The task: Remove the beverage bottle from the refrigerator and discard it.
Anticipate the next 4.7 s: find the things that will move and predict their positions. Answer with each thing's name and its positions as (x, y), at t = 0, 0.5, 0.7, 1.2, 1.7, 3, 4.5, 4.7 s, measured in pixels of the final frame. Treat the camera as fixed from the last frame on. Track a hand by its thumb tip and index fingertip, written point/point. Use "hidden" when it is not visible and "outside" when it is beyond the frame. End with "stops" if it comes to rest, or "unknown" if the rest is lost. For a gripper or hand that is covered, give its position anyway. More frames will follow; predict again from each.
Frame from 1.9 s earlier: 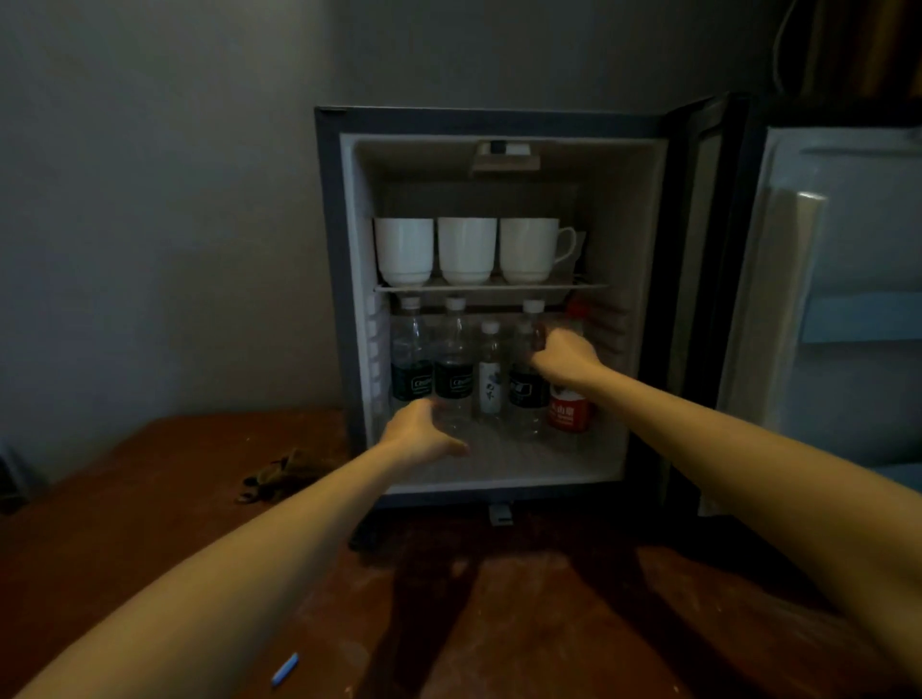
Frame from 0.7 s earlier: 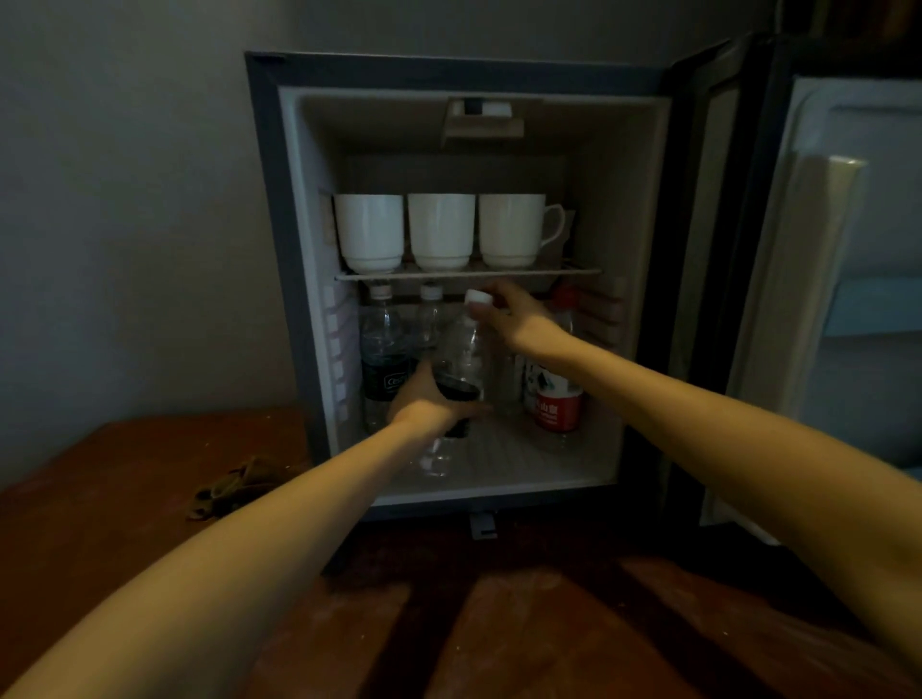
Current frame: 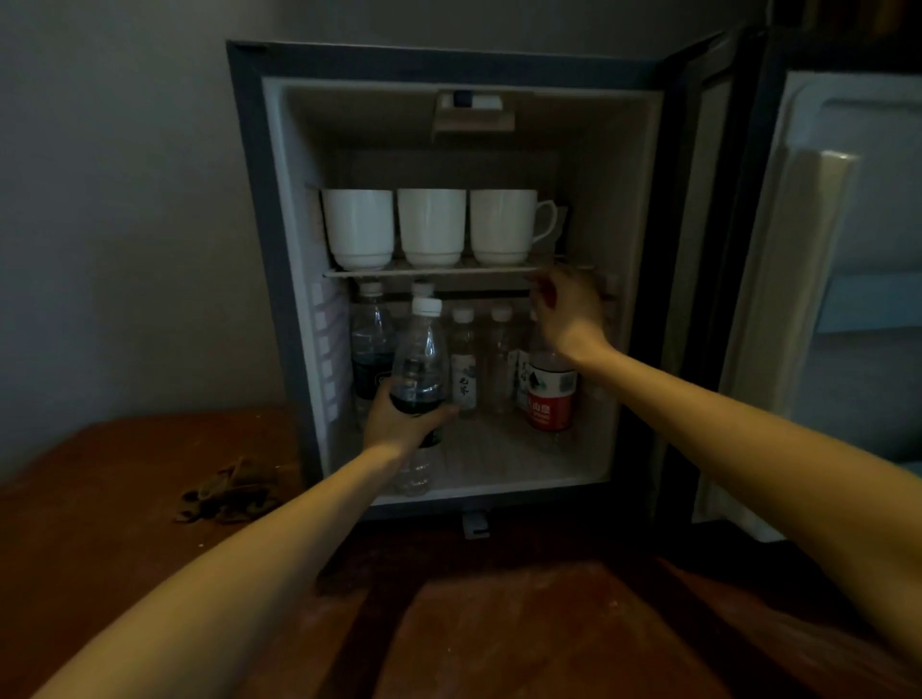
clear bottle with green label: (419, 395) (403, 399) (403, 400) (404, 400) (405, 401) (238, 465) hidden hidden
bottle with red label and cap: (552, 368) (544, 373) (542, 373) (530, 373) (545, 371) (404, 441) outside outside
left hand: (455, 409)/(413, 380) (445, 419)/(408, 386) (445, 419)/(403, 387) (446, 433)/(409, 408) (442, 445)/(410, 419) (267, 574)/(214, 520) unknown
right hand: (535, 292)/(528, 278) (540, 309)/(539, 290) (522, 309)/(534, 289) (496, 362)/(526, 332) (514, 389)/(543, 364) (364, 555)/(393, 494) unknown

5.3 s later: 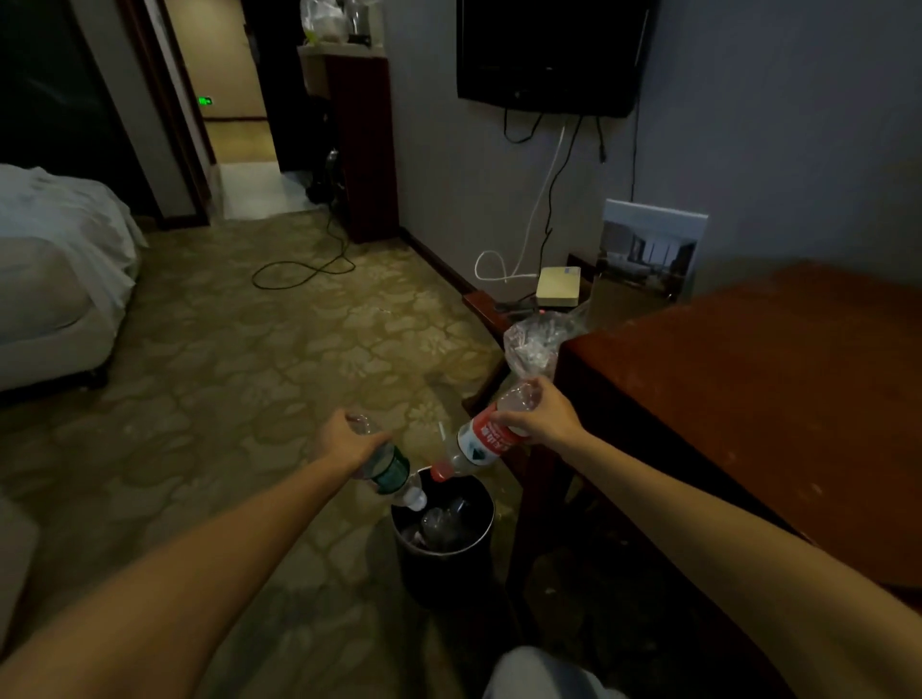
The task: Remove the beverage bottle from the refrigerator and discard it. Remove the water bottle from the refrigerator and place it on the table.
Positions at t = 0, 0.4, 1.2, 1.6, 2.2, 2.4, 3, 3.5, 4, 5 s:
clear bottle with green label: (383, 464) (400, 471) (427, 458) (419, 460) (427, 490) stops
bottle with red label and cap: (486, 435) (468, 445) (459, 517) (459, 517) (459, 517) (459, 517) (459, 517) hidden hidden hidden
left hand: (393, 433)/(361, 422) (409, 444)/(382, 433) (438, 443)/(405, 415) (423, 455)/(402, 420) (445, 440)/(418, 394) (478, 426)/(454, 375) (759, 433)/(751, 379) outside outside outside
right hand: (490, 414)/(517, 387) (468, 434)/(485, 397) (484, 446)/(490, 426) (489, 451)/(492, 433) (500, 422)/(502, 406) (518, 417)/(519, 401) (869, 444)/(850, 418) outside outside outside

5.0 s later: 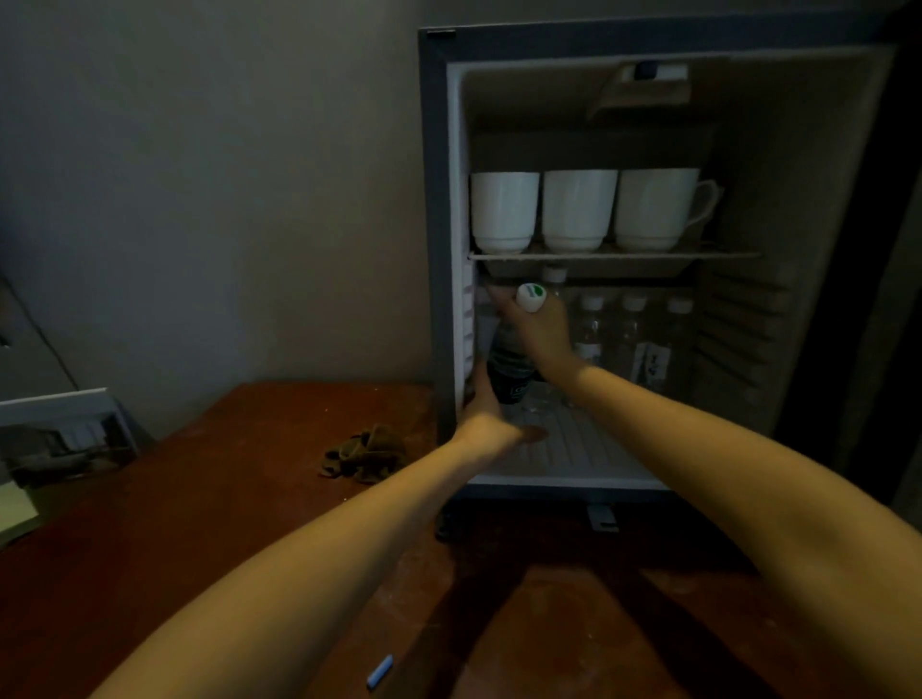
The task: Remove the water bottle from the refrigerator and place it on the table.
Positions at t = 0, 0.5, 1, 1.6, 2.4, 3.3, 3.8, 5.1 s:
water bottle with green label: (511, 360) (513, 369) (514, 371) (513, 376) (476, 439) (30, 567) (29, 561) (154, 400)
water bottle with green label: (555, 293) (555, 293) (553, 342) (563, 360) (576, 391) (164, 517) (155, 527) (207, 389)
left hand: (554, 428)/(480, 350) (548, 404)/(499, 374) (547, 403)/(504, 374) (545, 409)/(506, 379) (522, 473)/(475, 432) (125, 583)/(41, 551) (117, 626)/(93, 585) (191, 450)/(166, 432)
right hand: (495, 297)/(496, 301) (489, 284)/(488, 309) (535, 284)/(563, 273) (547, 296)/(543, 315) (532, 425)/(563, 398) (117, 581)/(190, 494) (123, 626)/(189, 516) (183, 442)/(225, 399)

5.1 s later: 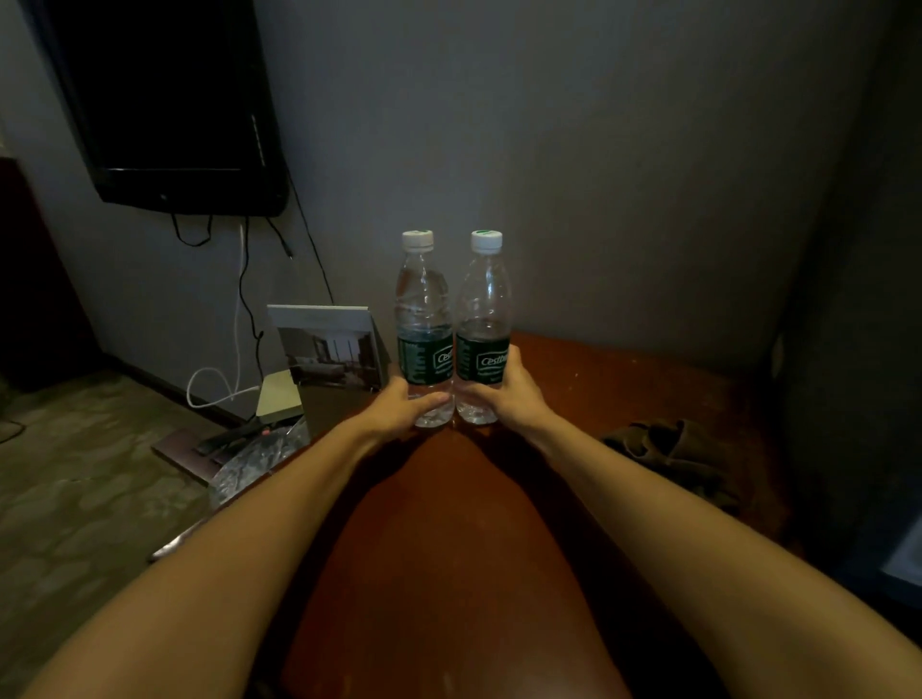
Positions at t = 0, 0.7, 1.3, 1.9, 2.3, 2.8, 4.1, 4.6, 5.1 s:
left hand: (449, 395)/(422, 367) (431, 415)/(410, 403) (628, 483)/(598, 453) outside outside outside outside outside outside
right hand: (446, 385)/(484, 343) (448, 402)/(476, 386) (612, 461)/(606, 439) outside outside outside outside outside outside

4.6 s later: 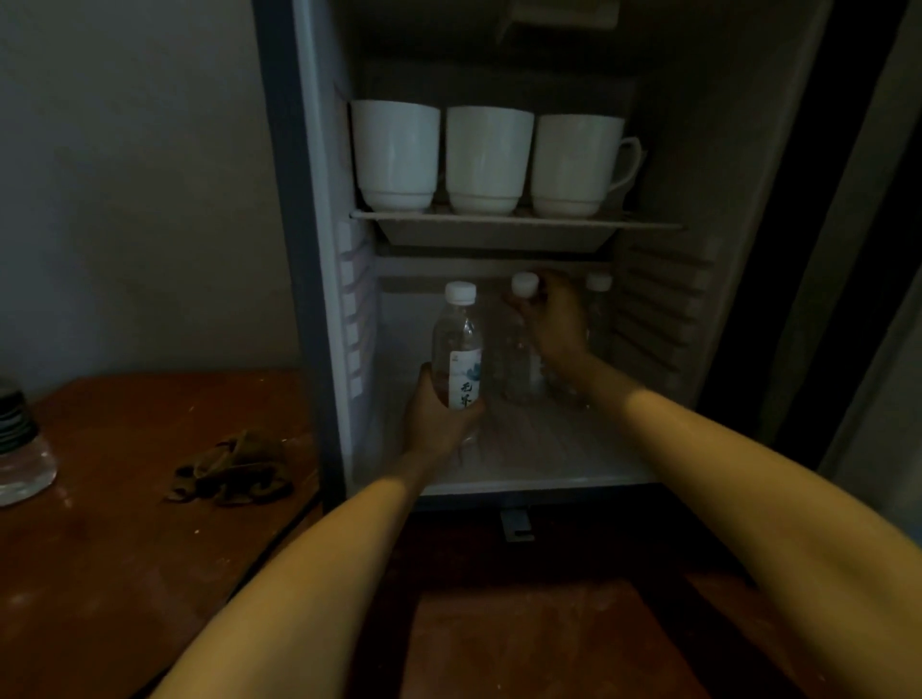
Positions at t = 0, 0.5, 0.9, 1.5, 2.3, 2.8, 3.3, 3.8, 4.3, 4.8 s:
small bottle with white and blue label: (458, 366) (459, 366) (459, 369) (445, 415) outside outside outside outside outside outside
small bottle with white and blue label: (523, 343) (515, 354) (515, 358) (525, 393) (36, 586) outside outside outside outside outside
left hand: (488, 397)/(452, 365) (490, 405)/(451, 368) (499, 418)/(444, 376) (488, 468)/(445, 433) outside outside outside outside outside outside
right hand: (506, 294)/(522, 288) (486, 375)/(489, 357) (484, 395)/(490, 375) (483, 443)/(502, 413) outside/(44, 586) outside outside outside outside/(1, 498) outside/(12, 478)

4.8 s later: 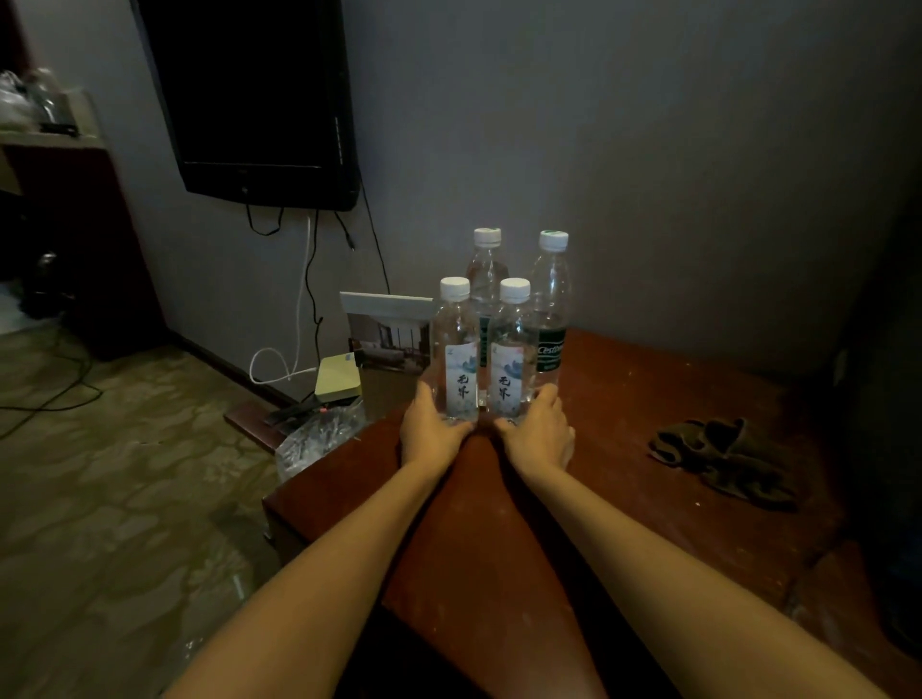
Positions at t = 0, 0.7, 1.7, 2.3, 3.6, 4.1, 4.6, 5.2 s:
left hand: (475, 424)/(441, 378) (477, 419)/(439, 367) (482, 477)/(479, 425) (791, 535)/(789, 454) outside outside outside outside
right hand: (496, 415)/(539, 391) (496, 406)/(533, 393) (513, 448)/(525, 434) (852, 522)/(834, 504) outside outside outside outside

